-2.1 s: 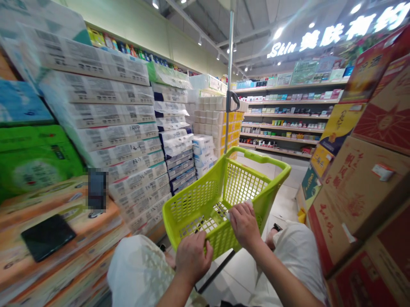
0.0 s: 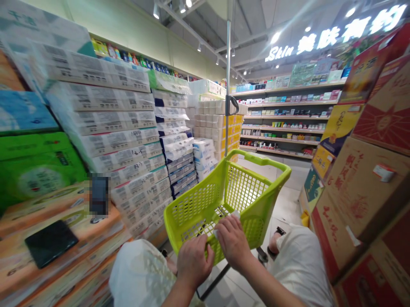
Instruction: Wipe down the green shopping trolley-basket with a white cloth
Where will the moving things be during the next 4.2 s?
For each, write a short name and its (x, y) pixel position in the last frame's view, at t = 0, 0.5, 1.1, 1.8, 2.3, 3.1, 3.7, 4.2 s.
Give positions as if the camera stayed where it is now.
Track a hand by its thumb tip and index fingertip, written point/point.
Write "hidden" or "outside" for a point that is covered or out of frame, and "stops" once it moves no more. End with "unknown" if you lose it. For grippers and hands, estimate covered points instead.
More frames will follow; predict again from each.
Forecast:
white cloth: (228, 219) (229, 220) (223, 225) (239, 214) (249, 206) (264, 206) (278, 202) (275, 206)
left hand: (206, 246)/(207, 246) (207, 245)/(209, 246) (207, 246)/(208, 247) (207, 245)/(206, 246) (200, 234)/(200, 233) (217, 246)/(218, 226) (217, 247)/(219, 226) (214, 248)/(217, 228)
right hand: (221, 228)/(216, 229) (221, 228)/(217, 229) (216, 233)/(213, 233) (230, 220)/(228, 221) (236, 211)/(235, 214) (246, 210)/(244, 211) (261, 203)/(258, 203) (256, 209)/(254, 206)

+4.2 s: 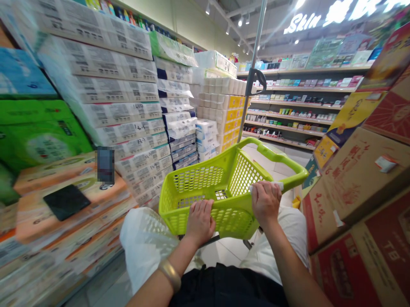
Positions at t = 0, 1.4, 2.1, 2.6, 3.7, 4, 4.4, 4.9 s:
white cloth: (270, 187) (262, 191) (269, 189) (271, 187) (240, 195) (270, 187) (240, 194) (235, 196)
right hand: (253, 188)/(250, 186) (246, 193)/(243, 192) (250, 191)/(248, 189) (254, 189)/(252, 187) (226, 200)/(223, 200) (255, 189)/(252, 186) (227, 200)/(224, 199) (222, 201)/(219, 200)

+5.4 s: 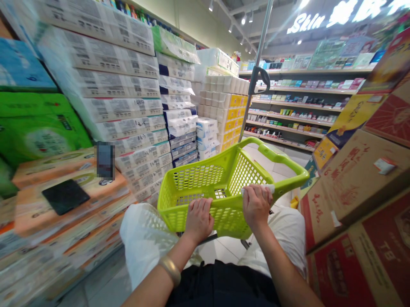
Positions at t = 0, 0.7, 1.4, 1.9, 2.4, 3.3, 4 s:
green shopping trolley-basket: (226, 188) (226, 189) (226, 190) (227, 188) (226, 189) (232, 188) (241, 187)
white cloth: (261, 188) (245, 191) (253, 191) (284, 182) (292, 184) (304, 191) (311, 192)
left hand: (209, 215)/(213, 200) (208, 214)/(212, 200) (207, 215)/(212, 200) (208, 215)/(213, 200) (202, 209)/(208, 195) (205, 202)/(209, 182) (211, 198)/(213, 178)
right hand: (244, 191)/(242, 190) (233, 195)/(230, 193) (237, 195)/(234, 193) (284, 179)/(280, 179) (293, 181)/(288, 180) (296, 190)/(290, 187) (301, 190)/(296, 187)

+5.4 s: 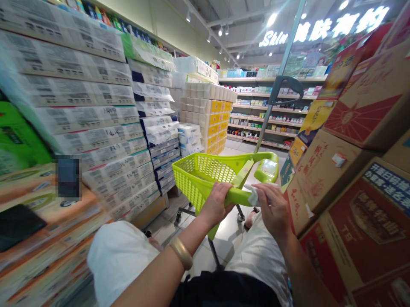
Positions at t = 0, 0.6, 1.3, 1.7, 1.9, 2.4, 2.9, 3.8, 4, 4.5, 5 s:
green shopping trolley-basket: (219, 181) (216, 181) (209, 182) stops
white cloth: (255, 195) (249, 197) (247, 193) (245, 193) (232, 191) (239, 196) (250, 194) (224, 195) (239, 198) (223, 197) (229, 195)
left hand: (236, 202)/(235, 189) (233, 202)/(231, 189) (232, 203)/(231, 190) (231, 204)/(229, 190) (231, 203)/(229, 191) (230, 203)/(228, 190) (228, 204)/(228, 191) (224, 203)/(225, 191) stops
right hand: (258, 192)/(249, 187) (252, 195)/(245, 189) (250, 192)/(243, 187) (250, 188)/(241, 187) (233, 195)/(228, 188) (243, 196)/(236, 189) (257, 191)/(249, 186) (228, 200)/(221, 195) (244, 194)/(236, 190) (228, 199)/(220, 197) (235, 200)/(228, 193)

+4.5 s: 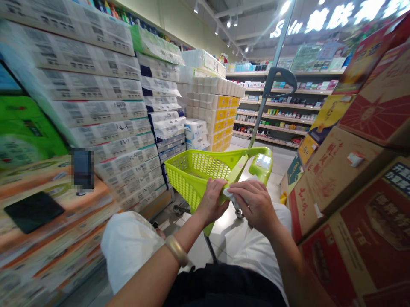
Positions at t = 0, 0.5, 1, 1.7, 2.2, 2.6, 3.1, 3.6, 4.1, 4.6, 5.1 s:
white cloth: (230, 193) (236, 190) (252, 191) (242, 191) (243, 194) (240, 193) (243, 195) (251, 190) (231, 195) (244, 195) (228, 192)
right hand: (235, 195)/(227, 192) (242, 196)/(235, 189) (258, 184)/(248, 182) (241, 183)/(234, 185) (240, 202)/(230, 195) (242, 188)/(232, 186) (239, 202)/(228, 195) (260, 189)/(249, 181) (231, 195)/(223, 190) (240, 198)/(237, 188) (228, 199)/(227, 190)

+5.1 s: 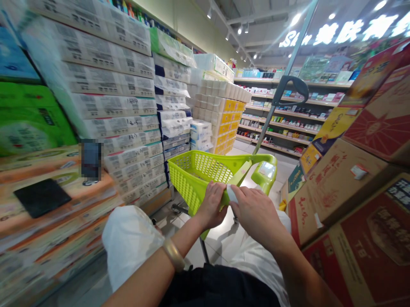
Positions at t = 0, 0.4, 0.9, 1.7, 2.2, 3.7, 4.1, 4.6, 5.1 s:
white cloth: (233, 194) (232, 193) (257, 199) (252, 202) (248, 204) (241, 199) (251, 197) (249, 198) (235, 204)
left hand: (228, 205)/(231, 190) (229, 205)/(231, 190) (229, 204)/(230, 191) (228, 205)/(228, 191) (228, 205)/(227, 192) (226, 205)/(228, 190) (229, 205)/(230, 189) (229, 202)/(227, 189) (222, 207)/(221, 192)
right hand: (232, 200)/(231, 191) (233, 199)/(234, 197) (257, 199)/(249, 192) (246, 197)/(247, 204) (252, 209)/(244, 196) (239, 201)/(236, 189) (256, 195)/(246, 190) (254, 199)/(245, 191) (240, 204)/(233, 196)

